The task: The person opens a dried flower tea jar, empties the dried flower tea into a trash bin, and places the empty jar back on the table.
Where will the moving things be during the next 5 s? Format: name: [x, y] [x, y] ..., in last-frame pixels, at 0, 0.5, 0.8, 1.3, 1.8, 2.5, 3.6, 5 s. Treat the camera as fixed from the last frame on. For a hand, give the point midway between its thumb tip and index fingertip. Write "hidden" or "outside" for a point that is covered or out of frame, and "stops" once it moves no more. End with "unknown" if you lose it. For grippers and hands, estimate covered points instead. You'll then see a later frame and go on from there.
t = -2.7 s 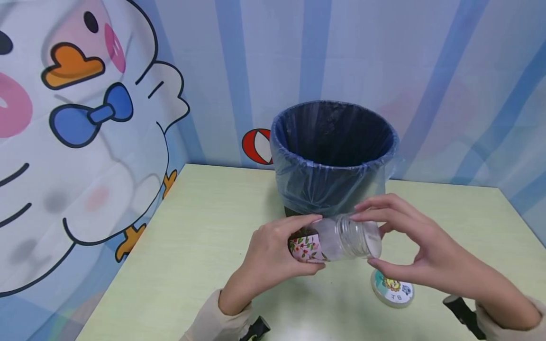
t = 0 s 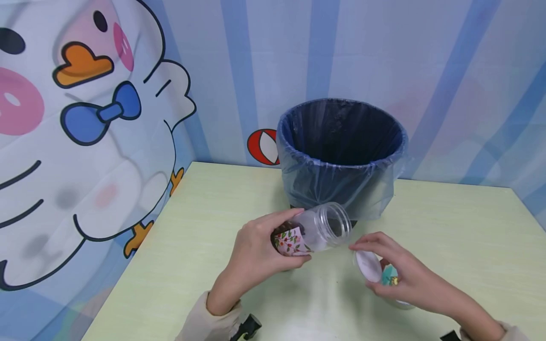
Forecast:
clear plastic jar with floral label: [309, 230] [307, 229] [306, 229] [306, 230] [306, 230] [305, 229] [300, 227] [289, 223]
round jar lid with white liner: [368, 266] [366, 272] [366, 275] [364, 279] [362, 283] [358, 287] stops
dried flower tea: [283, 234] [282, 233] [281, 233] [281, 233] [281, 234] [279, 233] [276, 232] [265, 229]
left hand: [303, 229] [301, 229] [301, 229] [301, 229] [300, 230] [299, 230] [296, 228] [285, 224]
right hand: [350, 258] [350, 265] [349, 267] [348, 271] [346, 274] [341, 278] [340, 276] [377, 230]

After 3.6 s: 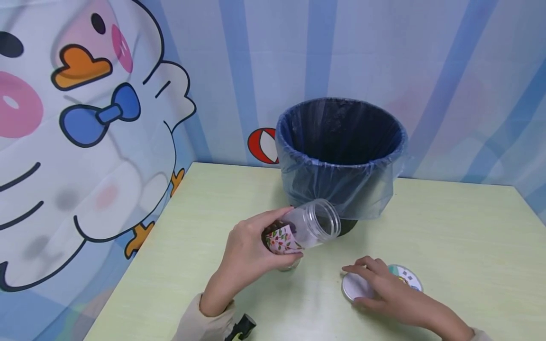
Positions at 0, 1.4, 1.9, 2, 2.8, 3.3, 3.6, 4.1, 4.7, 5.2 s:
clear plastic jar with floral label: [299, 227] [288, 223] [285, 219] [284, 218] [279, 212] [280, 209] [279, 206] [275, 199] [267, 181] [267, 168]
dried flower tea: [275, 232] [264, 229] [260, 225] [260, 224] [256, 219] [256, 217] [255, 214] [251, 207] [245, 191] [244, 178]
left hand: [295, 228] [284, 224] [281, 219] [280, 218] [276, 213] [276, 211] [276, 208] [273, 202] [267, 185] [266, 174]
right hand: [340, 276] [377, 230] [393, 212] [396, 208] [404, 160] [394, 137] [390, 127] stops

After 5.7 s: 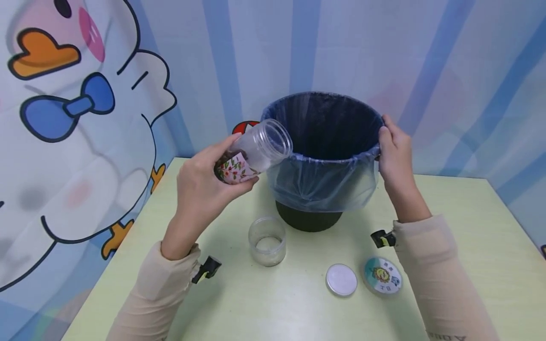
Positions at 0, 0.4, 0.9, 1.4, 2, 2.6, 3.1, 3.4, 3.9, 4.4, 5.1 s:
clear plastic jar with floral label: [252, 154] [253, 147] [257, 140] [259, 134] [261, 129] [264, 126] [263, 121] [264, 120] [267, 117] [270, 113] [273, 112]
dried flower tea: [229, 165] [230, 158] [235, 149] [239, 142] [244, 138] [248, 132] [251, 128] [254, 127] [261, 124] [268, 122] [287, 124]
left hand: [249, 160] [251, 152] [255, 144] [257, 138] [260, 133] [263, 128] [264, 120] [267, 119] [272, 115] [273, 111] [275, 109]

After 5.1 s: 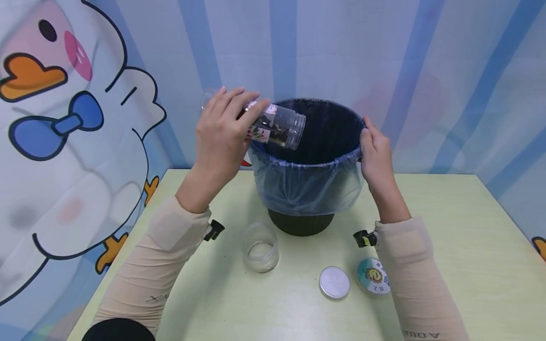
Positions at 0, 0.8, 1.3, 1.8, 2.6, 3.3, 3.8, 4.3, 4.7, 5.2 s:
clear plastic jar with floral label: [256, 119] [258, 119] [260, 118] [261, 116] [261, 116] [260, 115] [260, 114] [263, 113] [263, 112] [270, 115]
dried flower tea: [270, 131] [274, 134] [275, 135] [275, 135] [276, 139] [275, 140] [275, 141] [282, 147] hidden hidden
left hand: [258, 116] [263, 112] [265, 114] [267, 112] [272, 112] [271, 109] [272, 110] [274, 108] [275, 109] [283, 118]

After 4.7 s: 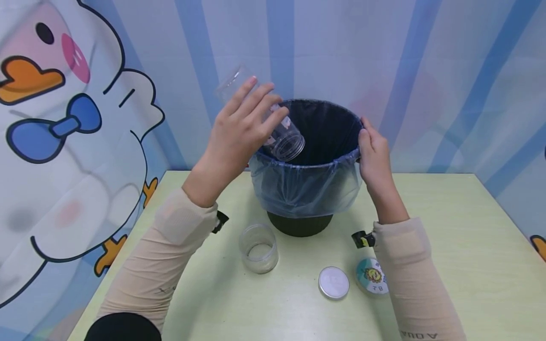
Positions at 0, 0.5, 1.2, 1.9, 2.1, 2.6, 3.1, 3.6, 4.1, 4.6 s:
clear plastic jar with floral label: [262, 114] [268, 116] [269, 114] [260, 111] [256, 113] [250, 119] [253, 119] [248, 114] [239, 118] [230, 134]
left hand: [273, 110] [282, 119] [284, 117] [271, 109] [265, 108] [252, 116] [251, 120] [246, 121] [237, 128] [233, 147]
right hand: [356, 125] [356, 126] [355, 125] [357, 126] [355, 124] [354, 125] [357, 132] [360, 144] [356, 158] [358, 167]

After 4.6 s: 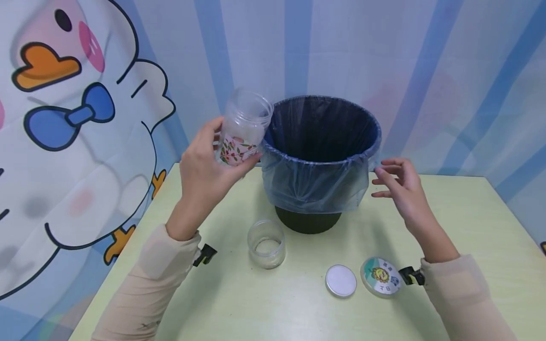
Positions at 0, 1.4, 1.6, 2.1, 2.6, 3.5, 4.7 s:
clear plastic jar with floral label: [244, 129] [266, 189] [271, 194] [294, 215] [310, 237] [313, 245] [314, 246]
left hand: [246, 142] [268, 193] [274, 198] [294, 219] [310, 236] [314, 243] [313, 243]
right hand: [370, 166] [368, 193] [369, 195] [369, 201] [369, 206] [370, 210] [370, 213]

